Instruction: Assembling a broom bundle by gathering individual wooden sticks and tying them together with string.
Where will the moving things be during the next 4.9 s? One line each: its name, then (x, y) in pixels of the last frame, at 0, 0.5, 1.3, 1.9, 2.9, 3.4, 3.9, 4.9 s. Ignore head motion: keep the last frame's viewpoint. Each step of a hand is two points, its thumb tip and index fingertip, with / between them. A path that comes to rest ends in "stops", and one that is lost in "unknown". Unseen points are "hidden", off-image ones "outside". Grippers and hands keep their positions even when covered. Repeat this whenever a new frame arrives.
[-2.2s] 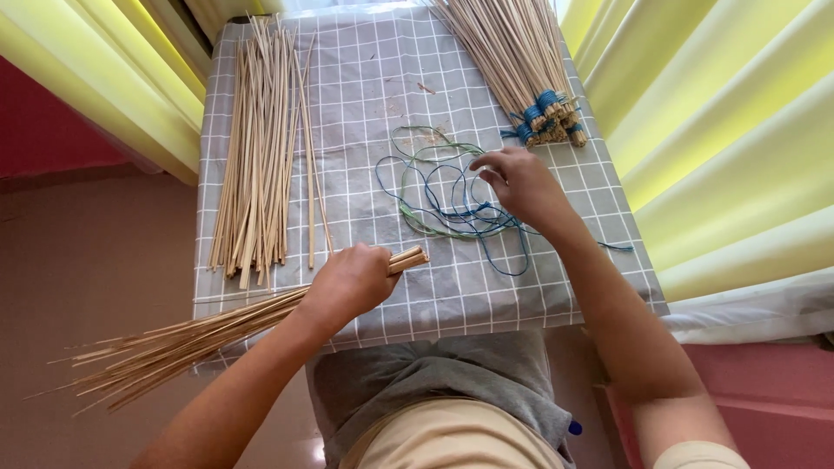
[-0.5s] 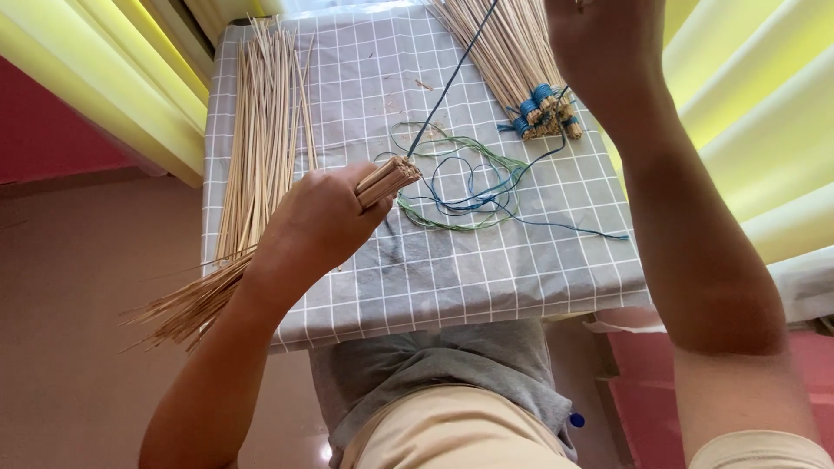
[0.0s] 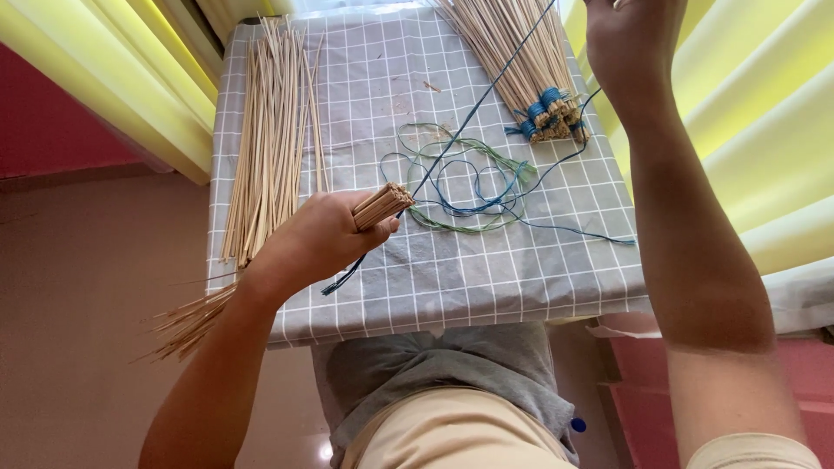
bundle of thin wooden sticks: (229, 297) (228, 300) (241, 287) (247, 286) (276, 258) (274, 258) (291, 263) (268, 283)
blue string: hidden (494, 90) (565, 162) (482, 204) (499, 203) (513, 202) (475, 206) hidden
left hand: (395, 223)/(374, 241) (384, 234)/(372, 243) (367, 225)/(353, 232) (372, 244)/(372, 232) (408, 194)/(396, 193) (407, 204)/(409, 183) (426, 208)/(423, 186) (384, 226)/(379, 216)

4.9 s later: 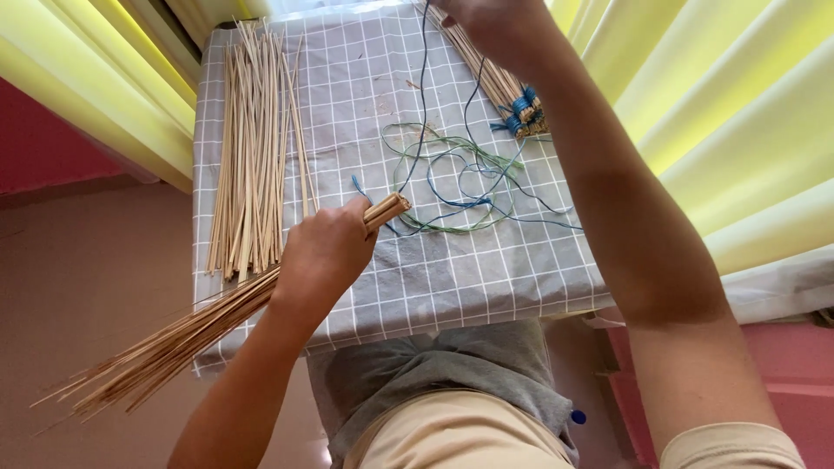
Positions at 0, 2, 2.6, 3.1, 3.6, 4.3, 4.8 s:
bundle of thin wooden sticks: (250, 297) (276, 282) (311, 270) (261, 293) (257, 333) (268, 337) (225, 313)
blue string: hidden hidden hidden (539, 63) (494, 178) (479, 101) (476, 100)
left hand: (368, 232)/(363, 222) (401, 212)/(404, 202) (442, 209)/(443, 201) (393, 200)/(375, 211) (374, 234)/(350, 260) (383, 261)/(372, 272) (403, 242)/(355, 250)

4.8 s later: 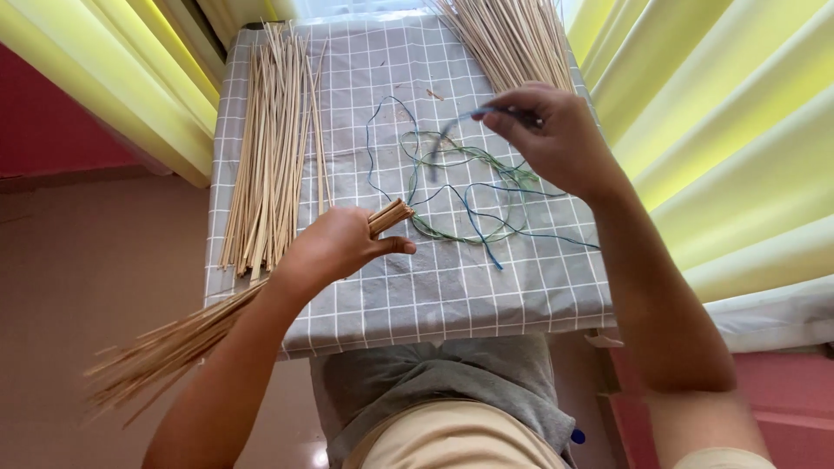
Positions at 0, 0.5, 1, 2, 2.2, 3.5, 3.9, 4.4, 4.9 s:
bundle of thin wooden sticks: (240, 307) (230, 281) (227, 282) (262, 290) (263, 294) (270, 308) (279, 305) (260, 284) (243, 255)
blue string: (502, 112) (589, 195) (565, 198) (448, 249) (451, 254) (479, 258) (474, 261) (449, 249) (435, 226)
left hand: (419, 248)/(370, 253) (437, 292)/(393, 272) (433, 281)/(383, 258) (450, 287)/(422, 287) (446, 289)/(429, 285) (437, 293)/(425, 296) (448, 307)/(434, 310) (435, 259)/(426, 270) (415, 220)/(406, 228)
right hand: (484, 122)/(477, 112) (465, 231)/(455, 230) (452, 253)/(437, 232) (447, 227)/(435, 208) (444, 240)/(437, 226) (497, 236)/(493, 237) (480, 230)/(477, 225) (456, 252)/(457, 258) (463, 263)/(456, 263)

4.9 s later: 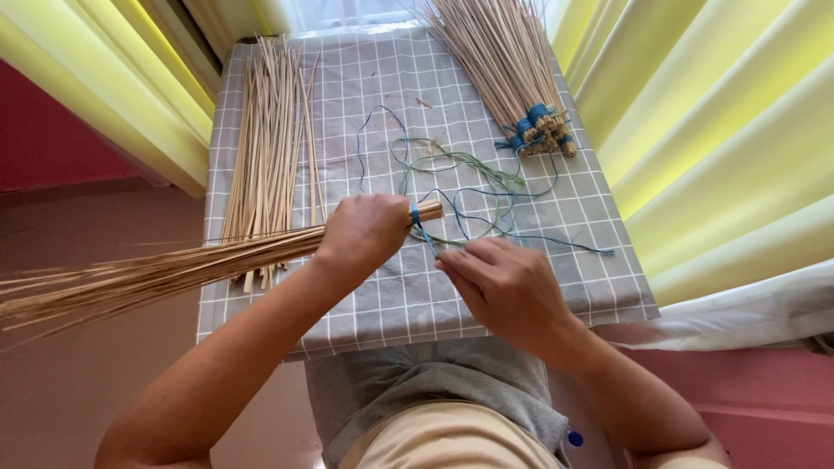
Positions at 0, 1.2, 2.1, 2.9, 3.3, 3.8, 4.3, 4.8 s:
bundle of thin wooden sticks: (235, 258) (249, 279) (261, 286) (261, 284) (252, 266) (266, 283) (240, 275) (273, 311)
blue string: (420, 227) (444, 240) (455, 249) (454, 246) (424, 204) (449, 240) (421, 220) (457, 279)
left hand: (402, 223)/(394, 231) (410, 253)/(413, 251) (429, 261)/(426, 262) (432, 259)/(429, 259) (413, 212)/(403, 223) (432, 251)/(430, 253) (404, 231)/(398, 236) (442, 293)/(433, 297)
right hand: (445, 260)/(438, 261) (442, 208)/(439, 205) (454, 219)/(448, 215) (452, 214)/(447, 209) (450, 238)/(446, 234) (449, 194)/(444, 189) (448, 263)/(442, 255) (457, 240)/(446, 242)

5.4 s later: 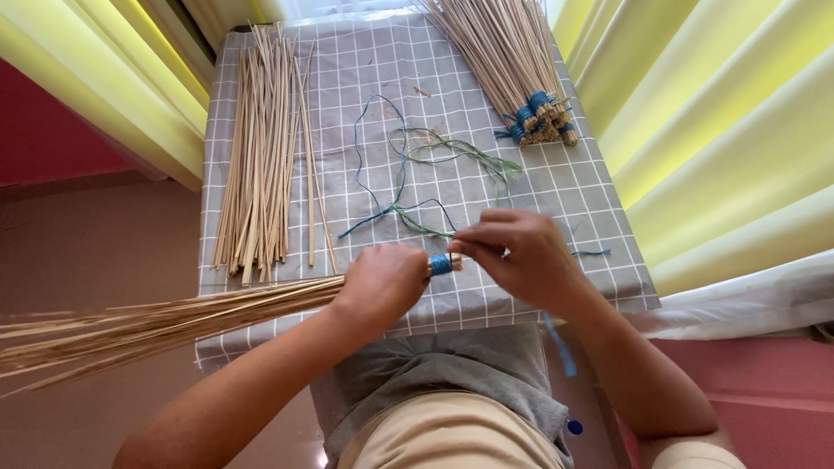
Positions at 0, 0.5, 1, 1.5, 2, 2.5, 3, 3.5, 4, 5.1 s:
bundle of thin wooden sticks: (241, 306) (242, 294) (265, 318) (238, 295) (275, 323) (243, 298) (272, 336) (254, 303) (265, 326) (273, 320)
blue string: (439, 264) (420, 233) (461, 286) (425, 236) (466, 288) (425, 225) (479, 318) (434, 241) (476, 304) (477, 293)
left hand: (419, 275)/(412, 287) (408, 251)/(398, 257) (442, 302)/(436, 300) (405, 249)/(396, 256) (444, 300)/(432, 308) (409, 236)/(396, 247) (448, 329)/(437, 335) (416, 260)/(405, 267) (449, 307)/(438, 314) (449, 306)/(442, 309)
right hand: (451, 240)/(449, 239) (452, 277)/(444, 279) (456, 243)/(452, 241) (467, 293)/(461, 285) (463, 250)/(456, 258) (479, 323)/(476, 308) (500, 233)/(499, 225) (468, 300)/(461, 299) (486, 254)/(482, 252) (474, 247)/(465, 244)

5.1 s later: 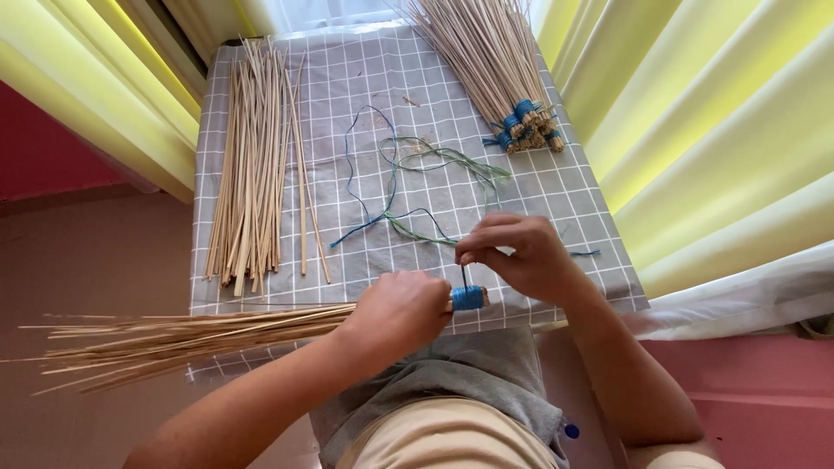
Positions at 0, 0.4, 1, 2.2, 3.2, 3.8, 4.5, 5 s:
bundle of thin wooden sticks: (265, 328) (329, 330) (373, 349) (385, 348) (342, 344) (339, 364) (341, 369) (334, 386)
blue string: (467, 297) (445, 263) (438, 238) (449, 224) (427, 236) (465, 297) (462, 322) (469, 360)
left hand: (440, 311)/(434, 314) (448, 293)/(427, 303) (450, 282)/(422, 300) (479, 268)/(414, 283) (441, 275)/(391, 286) (468, 336)/(433, 343) (463, 364)/(423, 366) (463, 404)/(414, 390)
right hand: (462, 252)/(453, 249) (460, 262)/(445, 268) (477, 239)/(471, 245) (470, 196)/(449, 164) (471, 314)/(464, 317) (449, 262)/(456, 211) (458, 269)/(444, 278) (452, 304)/(439, 306)

